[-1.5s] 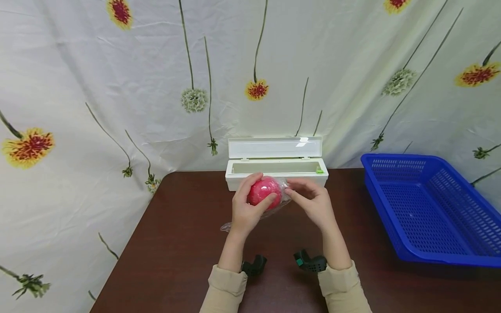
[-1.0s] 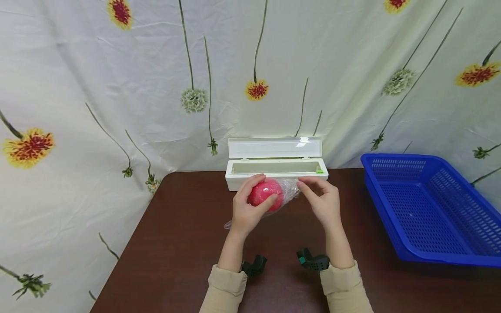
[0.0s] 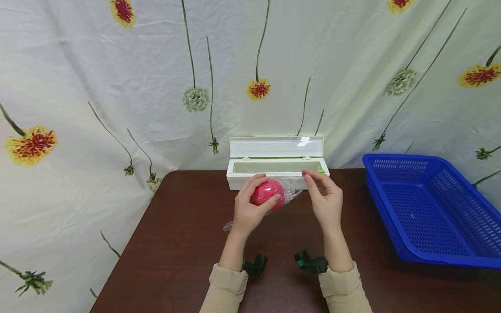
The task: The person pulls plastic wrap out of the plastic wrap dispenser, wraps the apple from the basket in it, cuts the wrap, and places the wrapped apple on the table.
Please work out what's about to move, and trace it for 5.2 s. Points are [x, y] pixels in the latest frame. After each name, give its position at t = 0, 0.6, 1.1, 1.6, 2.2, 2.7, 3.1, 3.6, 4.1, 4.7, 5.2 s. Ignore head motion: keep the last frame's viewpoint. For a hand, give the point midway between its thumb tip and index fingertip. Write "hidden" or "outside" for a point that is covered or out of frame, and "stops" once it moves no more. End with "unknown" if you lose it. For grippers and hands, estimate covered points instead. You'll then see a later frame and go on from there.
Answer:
clear plastic wrap sheet: [279, 194] [273, 201] [275, 202] [277, 203] [276, 206] [276, 207] [283, 208] [289, 211] [288, 207] [289, 208] [292, 209]
left hand: [265, 188] [270, 189] [270, 188] [271, 187] [264, 180] [258, 177] [259, 180] [266, 197] [262, 193] [263, 193] [268, 195]
right hand: [295, 174] [273, 179] [272, 179] [274, 178] [266, 187] [269, 190] [273, 185] [274, 187] [279, 186] stops

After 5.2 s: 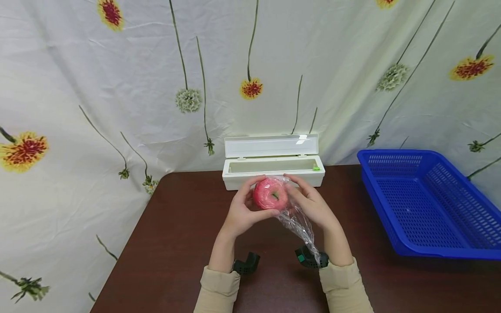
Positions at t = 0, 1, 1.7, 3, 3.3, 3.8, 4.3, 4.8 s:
red apple: [271, 195] [271, 190] [265, 194] [275, 200] [277, 198] [277, 193] [268, 187] [267, 185]
clear plastic wrap sheet: [287, 208] [284, 204] [280, 201] [280, 200] [279, 200] [278, 195] [270, 188] [268, 188]
left hand: [262, 194] [246, 181] [254, 187] [269, 198] [270, 197] [267, 190] [253, 184] [252, 182]
right hand: [275, 182] [275, 184] [271, 191] [268, 178] [272, 175] [278, 170] [275, 175] [271, 176]

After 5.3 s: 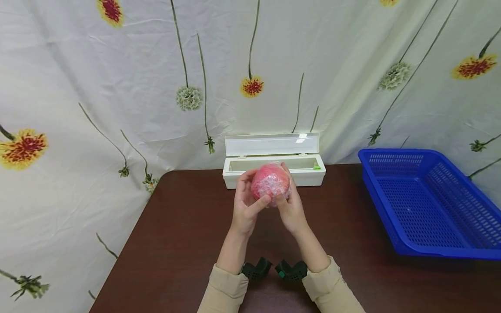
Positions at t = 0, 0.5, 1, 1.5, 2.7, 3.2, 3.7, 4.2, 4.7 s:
left hand: [254, 182] [255, 183] [254, 181] [256, 180] [249, 179] [242, 178] [241, 180] [243, 179] [247, 178]
right hand: [269, 176] [270, 176] [266, 180] [260, 186] [256, 186] [258, 182] [259, 181] [261, 181] [264, 179]

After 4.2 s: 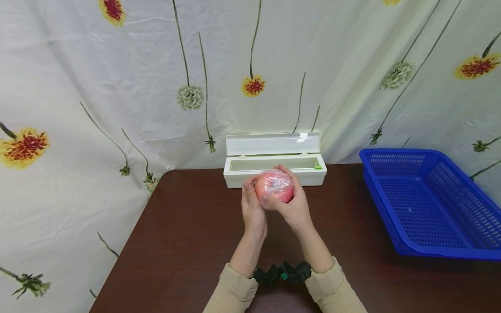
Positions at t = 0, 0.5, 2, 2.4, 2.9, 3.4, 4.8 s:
left hand: [244, 179] [248, 178] [260, 179] [261, 182] [255, 180] [256, 177] [262, 190]
right hand: [262, 181] [265, 178] [274, 177] [274, 179] [276, 178] [281, 173] [273, 189]

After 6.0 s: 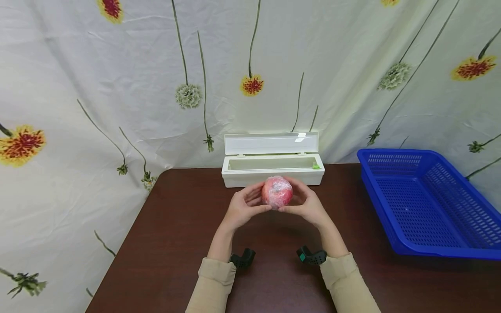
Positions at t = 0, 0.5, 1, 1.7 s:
red apple: [277, 192] [277, 198] [277, 203] [276, 207]
clear plastic wrap sheet: [277, 192] [277, 198] [277, 203] [276, 207]
left hand: [257, 194] [259, 200] [260, 204] [259, 209]
right hand: [272, 192] [271, 197] [272, 202] [271, 206]

